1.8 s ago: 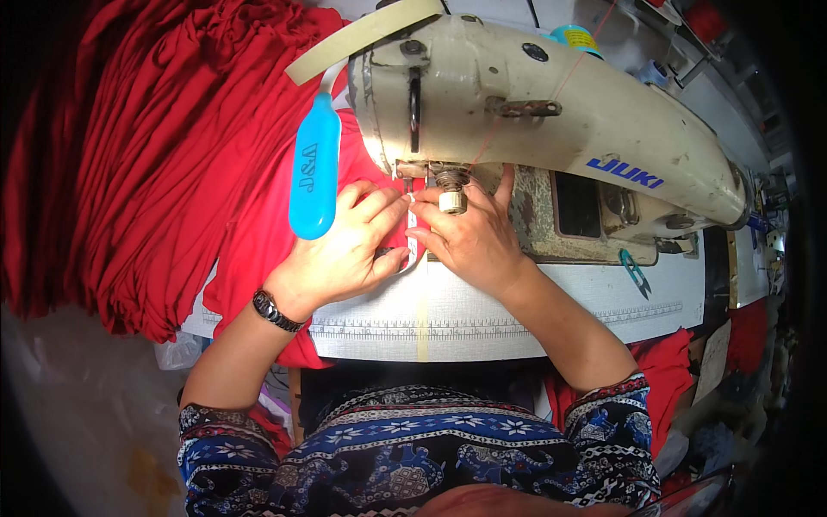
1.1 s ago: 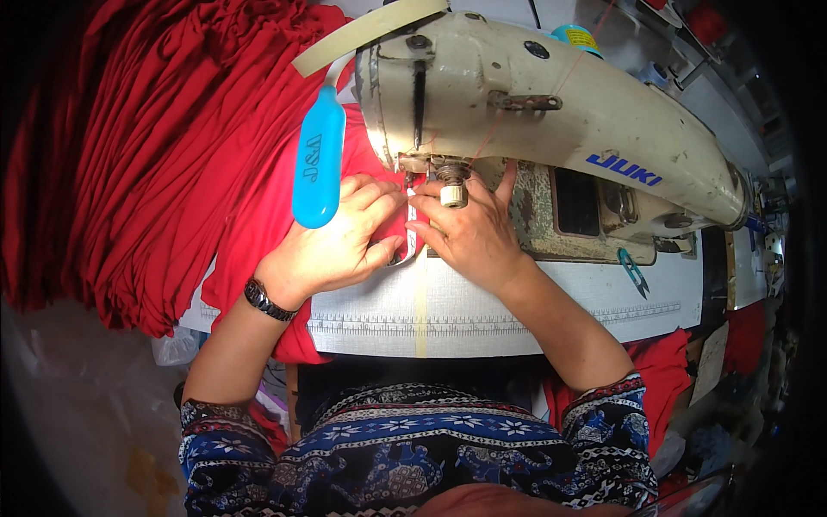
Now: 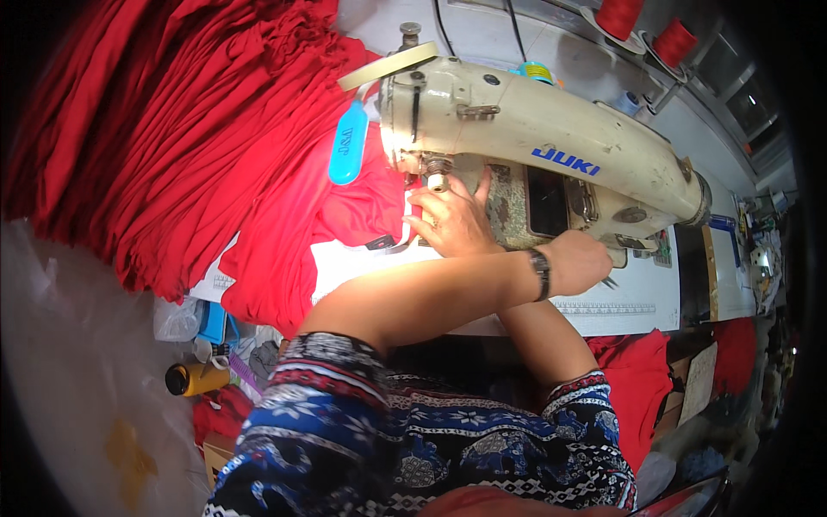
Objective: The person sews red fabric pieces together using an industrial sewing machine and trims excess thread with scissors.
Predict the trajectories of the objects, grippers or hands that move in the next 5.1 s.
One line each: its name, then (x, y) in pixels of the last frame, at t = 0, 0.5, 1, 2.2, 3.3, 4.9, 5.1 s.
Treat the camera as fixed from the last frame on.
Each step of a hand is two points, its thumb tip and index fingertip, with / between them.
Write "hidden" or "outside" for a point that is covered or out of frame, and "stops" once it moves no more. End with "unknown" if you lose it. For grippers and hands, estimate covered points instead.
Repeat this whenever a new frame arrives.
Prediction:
red shirt with white neck tape: (314, 226) (297, 208) (298, 215) (299, 212) (309, 224) (298, 209) (297, 211)
teal thread snips: (605, 277) (379, 206) (386, 204) (387, 199) (591, 305) (578, 283) (578, 283)
left hand: (584, 273)/(582, 269) (376, 215)/(385, 193) (378, 209)/(385, 197) (381, 207)/(386, 195) (587, 291)/(582, 291) (381, 213)/(389, 190) (377, 229)/(394, 206)
right hand: (406, 221)/(413, 203) (408, 227)/(413, 208) (408, 228)/(415, 212) (409, 226)/(415, 207) (405, 222)/(410, 201) (416, 212)/(411, 203) (415, 233)/(408, 221)

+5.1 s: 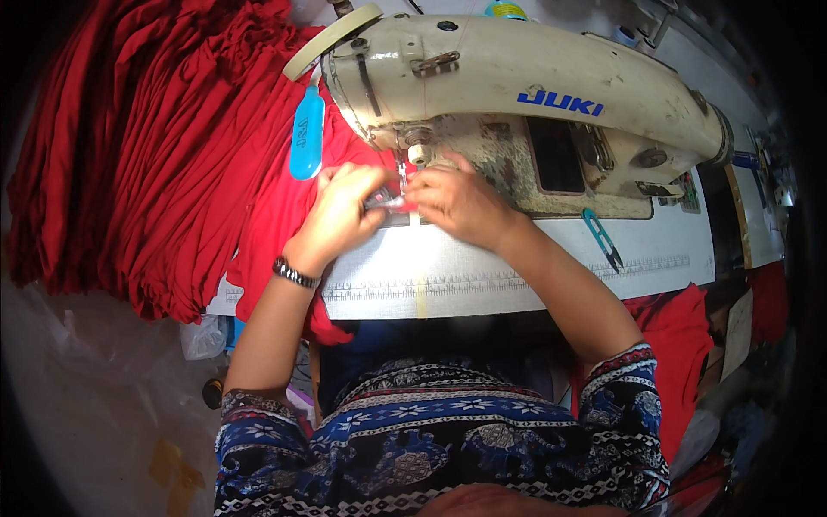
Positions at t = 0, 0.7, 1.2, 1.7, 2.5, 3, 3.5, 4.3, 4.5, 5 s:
left hand: (377, 211)/(390, 184) (398, 239)/(394, 211) (390, 216)/(395, 179) (389, 214)/(391, 177) (383, 203)/(390, 166) (402, 240)/(406, 205) (388, 188)/(378, 174) (368, 196)/(372, 172) (388, 225)/(390, 189) (392, 220)/(389, 175)
right hand: (417, 209)/(408, 198) (412, 214)/(414, 200) (412, 220)/(414, 200) (411, 220)/(416, 201) (409, 212)/(411, 190) (412, 202)/(413, 189) (410, 175)/(406, 169) (418, 197)/(409, 185) (422, 210)/(414, 198) (422, 214)/(412, 201)

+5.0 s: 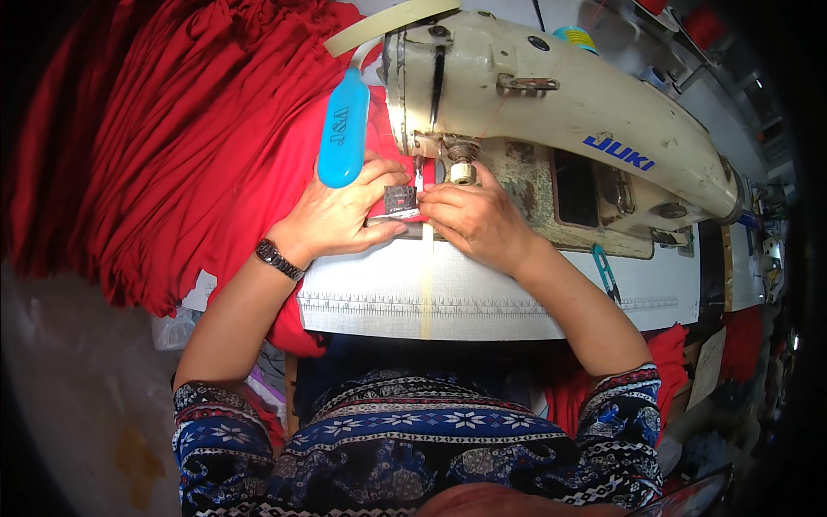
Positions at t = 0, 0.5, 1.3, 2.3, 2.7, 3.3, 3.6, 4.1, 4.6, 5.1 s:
red shirt with white neck tape: (295, 187) (285, 184) (305, 206) (299, 199) (289, 198) (297, 179) (319, 210) (308, 208) (290, 168) (280, 165)
left hand: (398, 227)/(402, 178) (388, 216)/(388, 169) (408, 217)/(403, 188) (388, 250)/(409, 209) (389, 243)/(410, 206) (379, 216)/(389, 183) (366, 169)/(360, 135) (301, 297)/(269, 256) (246, 138)/(247, 104) (392, 162)/(390, 137)
right hand: (432, 224)/(422, 210) (433, 216)/(425, 205) (427, 203)/(421, 193) (430, 246)/(421, 237) (433, 233)/(425, 227) (435, 226)/(426, 215) (429, 224)/(426, 209) (437, 201)/(433, 193) (438, 181)/(446, 182) (433, 185)/(436, 184)

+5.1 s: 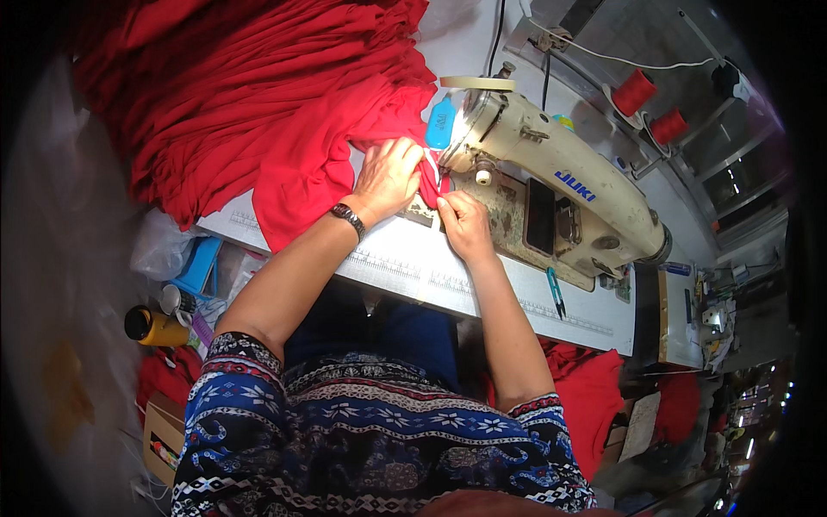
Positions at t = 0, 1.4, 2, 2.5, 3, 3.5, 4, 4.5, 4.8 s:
red shirt with white neck tape: (329, 149) (344, 160) (345, 158) (348, 159) (346, 158) (350, 155) (343, 151) (344, 152) (347, 141)
left hand: (415, 177)/(422, 157) (421, 241)/(412, 230) (406, 197)/(413, 184) (401, 237)/(411, 202) (409, 253)/(421, 205) (407, 260)/(426, 212) (411, 241)/(424, 197) (412, 224)/(423, 189) (384, 215)/(386, 200)
right hand: (438, 203)/(439, 204) (427, 220)/(426, 211) (432, 197)/(430, 193) (425, 235)/(422, 225) (428, 241)/(424, 229) (430, 237)/(427, 227) (434, 229)/(430, 218) (432, 225)/(430, 215) (431, 223)/(430, 212)

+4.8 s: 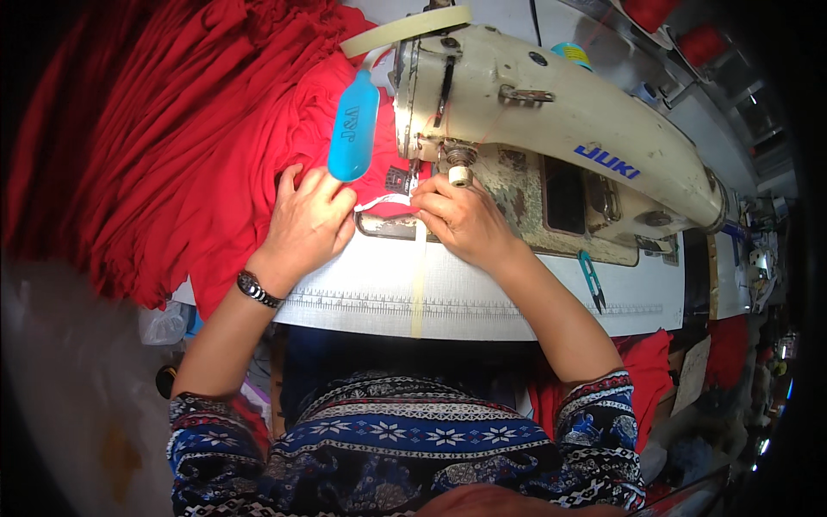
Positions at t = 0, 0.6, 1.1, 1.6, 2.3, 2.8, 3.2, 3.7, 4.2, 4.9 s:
red shirt with white neck tape: (284, 155) (278, 187) (288, 180) (295, 199) (292, 178) (283, 178) (289, 177) (297, 201) (285, 185) (292, 190)
left hand: (357, 228)/(353, 212) (385, 200)/(382, 180) (377, 205)/(379, 181) (410, 290)/(426, 208) (394, 267)/(409, 196) (397, 229)/(397, 167) (376, 220)/(382, 189) (405, 228)/(395, 205) (387, 198)/(382, 192) (385, 245)/(407, 207)
right hand: (420, 219)/(415, 207) (416, 185)/(417, 182) (418, 199)/(417, 192) (421, 250)/(409, 235) (422, 247)/(409, 232) (421, 225)/(409, 211) (418, 216)/(413, 203) (416, 214)/(405, 199) (419, 191)/(413, 184) (427, 237)/(412, 226)

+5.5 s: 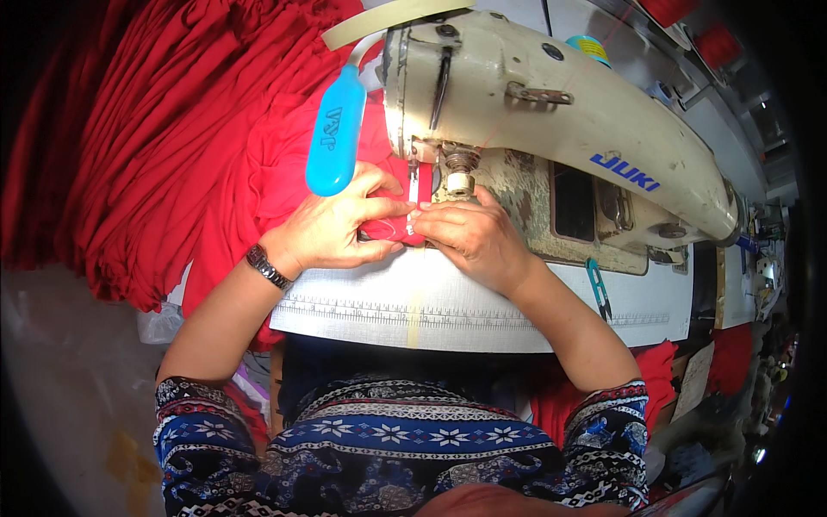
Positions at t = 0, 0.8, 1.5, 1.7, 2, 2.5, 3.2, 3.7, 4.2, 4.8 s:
red shirt with white neck tape: (284, 187) (293, 190) (276, 181) (278, 175) (305, 189) (288, 184) (291, 187) (292, 200) (289, 196) (287, 192)
left hand: (390, 254)/(410, 210) (392, 255)/(394, 239) (389, 178)/(391, 163) (386, 173)/(389, 156) (399, 255)/(396, 257) (402, 201)/(396, 179) (382, 224)/(392, 211) (394, 251)/(409, 217) (419, 253)/(417, 209) (419, 260)/(414, 215)
right hand: (430, 238)/(418, 230) (418, 217)/(419, 203) (407, 199)/(422, 198) (409, 200)/(420, 196) (420, 220)/(414, 204) (416, 197)/(417, 189) (426, 221)/(420, 208) (435, 233)/(425, 221) (436, 239)/(428, 224) (418, 199)/(415, 183)

